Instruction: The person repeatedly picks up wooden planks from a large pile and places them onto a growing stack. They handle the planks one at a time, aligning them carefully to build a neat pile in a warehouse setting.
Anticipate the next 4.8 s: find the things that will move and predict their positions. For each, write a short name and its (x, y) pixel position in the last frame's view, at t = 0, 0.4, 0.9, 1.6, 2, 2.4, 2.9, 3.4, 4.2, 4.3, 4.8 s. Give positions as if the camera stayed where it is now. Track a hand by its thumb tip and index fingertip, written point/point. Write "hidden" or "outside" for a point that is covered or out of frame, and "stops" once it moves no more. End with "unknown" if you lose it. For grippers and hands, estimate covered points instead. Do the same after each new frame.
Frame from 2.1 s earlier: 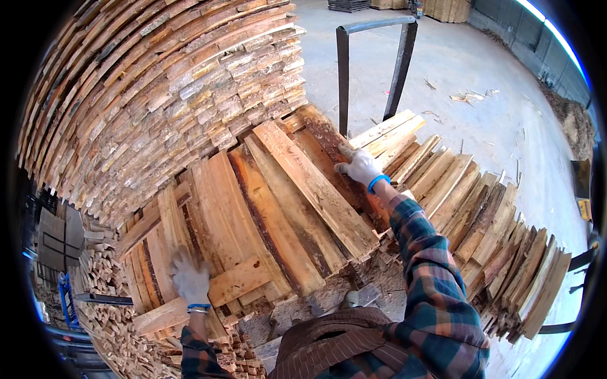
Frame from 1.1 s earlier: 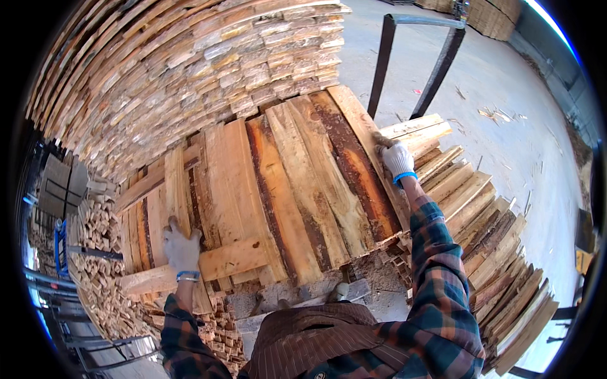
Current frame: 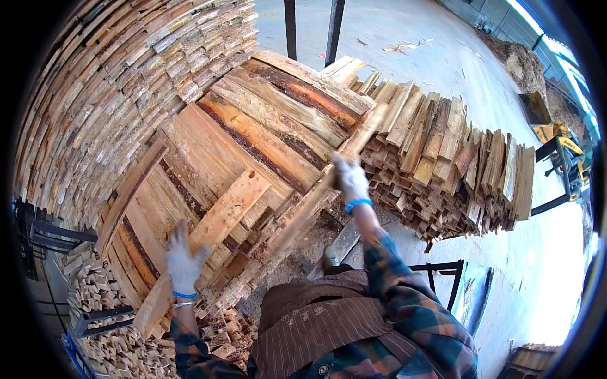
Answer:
narrow pale plank: (327, 185) (348, 147) (247, 105) (215, 103) (215, 101) stops
bundle of pale planks: hidden hidden hidden hidden hidden (195, 352) (195, 352) (204, 351) (208, 347) (209, 347) (213, 348)
left hand: (210, 243)/(176, 218) (218, 248)/(187, 225) (196, 242)/(176, 230) (198, 251)/(179, 241) (204, 232)/(184, 229) (183, 281)/(164, 276) (205, 360)/(209, 368) (218, 348)/(223, 347) (251, 346)/(253, 344) (248, 345)/(250, 343) (230, 353)/(232, 354)
right hand: (331, 154)/(352, 168) (328, 156)/(351, 126) (251, 115)/(240, 103) (220, 101)/(216, 99) (231, 94)/(212, 94) (243, 293)/(230, 287) (219, 318)/(218, 309) (212, 336)/(212, 330) (211, 330)/(209, 315) (210, 330)/(209, 315) (212, 330)/(217, 321)

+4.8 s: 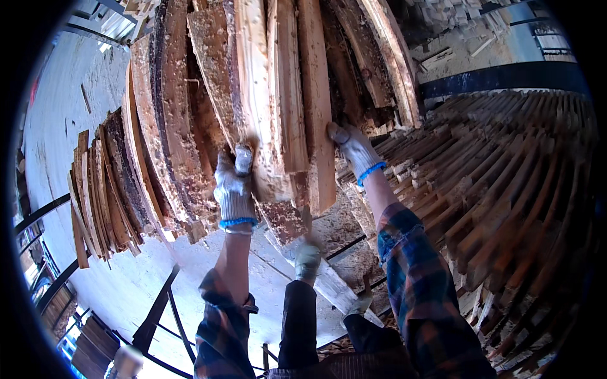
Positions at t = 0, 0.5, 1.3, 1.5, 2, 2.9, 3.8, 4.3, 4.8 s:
bundle of pale planks: (275, 104) (289, 141) (306, 184) (326, 218) (322, 280) hidden hidden hidden hidden
flat tan plank: hidden hidden hidden hidden hidden hidden hidden (514, 374) outside
left hand: (252, 146)/(244, 139) (272, 211)/(257, 196) (288, 253)/(277, 236) (262, 251)/(284, 239) (283, 333)/(284, 315) unknown
right hand: (336, 125)/(337, 129) (340, 183)/(342, 179) (355, 191)/(357, 180) (386, 228)/(373, 215) (387, 307)/(369, 268) unknown

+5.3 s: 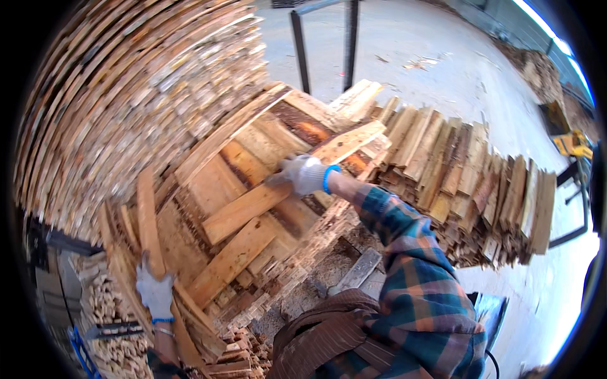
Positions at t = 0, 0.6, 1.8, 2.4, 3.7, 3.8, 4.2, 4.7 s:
bundle of pale planks: (125, 265) (125, 265) (125, 265) (163, 288) (170, 277) (171, 276) (177, 280) (174, 272)
flat tan plank: (294, 180) (337, 148) stops
bark-edged tan plank: (156, 270) (338, 135) (347, 129) stops
pale yellow plank: hidden hidden (149, 308) (161, 291) (144, 276) (142, 279) (136, 284) (136, 300)
left hand: (168, 275)/(147, 254) (226, 217)/(201, 189) (140, 276)/(127, 264) (140, 289)/(152, 291) (130, 275)/(133, 277) (133, 279)/(128, 279) (145, 286)/(124, 275) (142, 300)/(130, 297)
right hand: (296, 194)/(271, 182) (324, 133)/(323, 115) (244, 192)/(228, 162) (154, 281)/(163, 236) (159, 268)/(169, 242) (147, 283)/(145, 247) (163, 251)/(161, 228) (193, 241)/(192, 218)

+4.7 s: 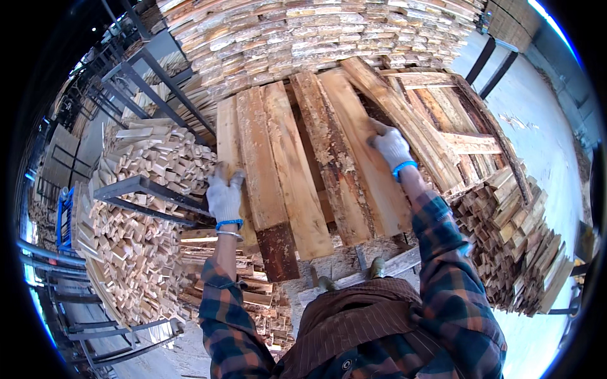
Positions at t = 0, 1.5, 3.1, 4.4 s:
bundle of pale planks: (280, 171) (280, 171) (280, 171) (314, 150)
pale yellow plank: (230, 171) (259, 161) stops
left hand: (242, 173)/(220, 164) (394, 114)/(372, 105) (222, 142)/(216, 146) (230, 156)/(220, 161)
right hand: (370, 141)/(373, 122) (444, 132)/(446, 109) (333, 156)/(349, 113) (281, 157)/(296, 122)

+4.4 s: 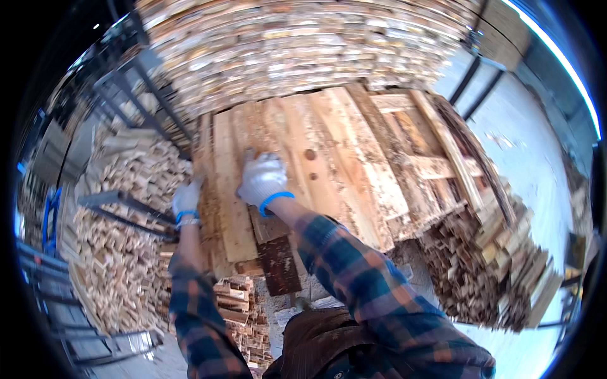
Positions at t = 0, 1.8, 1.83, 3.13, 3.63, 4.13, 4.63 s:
dark reddish bark plank: (451, 139) (451, 139) (451, 139) (328, 236) (301, 173) (313, 164) (306, 167)
bundle of pale planks: (280, 175) (297, 166) stops
bark-edged tan plank: (480, 156) (457, 128) (456, 127) hidden hidden hidden hidden
left hand: (199, 181)/(191, 185) (184, 205)/(176, 204) (189, 219)/(183, 216) (253, 291)/(260, 284) (252, 289)/(253, 283) (210, 270)/(202, 269) (219, 273)/(211, 271)
right hand: (243, 184)/(258, 149) (462, 148)/(466, 132) (463, 148)/(466, 133) (336, 240)/(308, 233) (328, 189)/(300, 165) (338, 185)/(313, 153) (334, 188)/(305, 160)

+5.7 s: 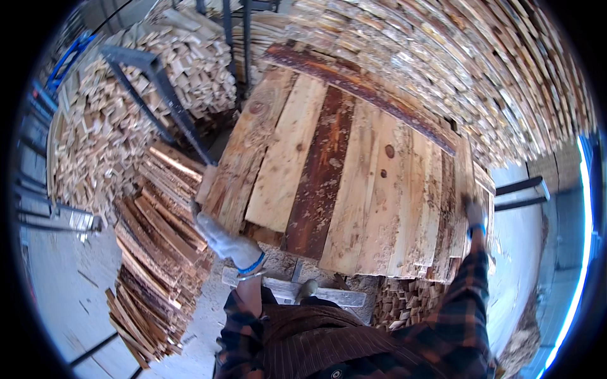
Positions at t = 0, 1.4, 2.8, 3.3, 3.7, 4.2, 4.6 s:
bundle of rough bark planks: (156, 237) (156, 237) (164, 252) (175, 256) (182, 257) (215, 277) (198, 284)
left hand: (204, 218)/(197, 212) (176, 308)/(167, 300) (160, 267)/(158, 269) (187, 288)/(185, 286) (185, 286)/(187, 279) (212, 296)/(214, 292) (195, 310)/(196, 302)
right hand: (466, 195)/(477, 194) (226, 281)/(223, 275) (212, 266)/(207, 261) (219, 268)/(218, 266) (205, 265)/(203, 251) (218, 275)/(220, 262) (203, 292)/(195, 270)

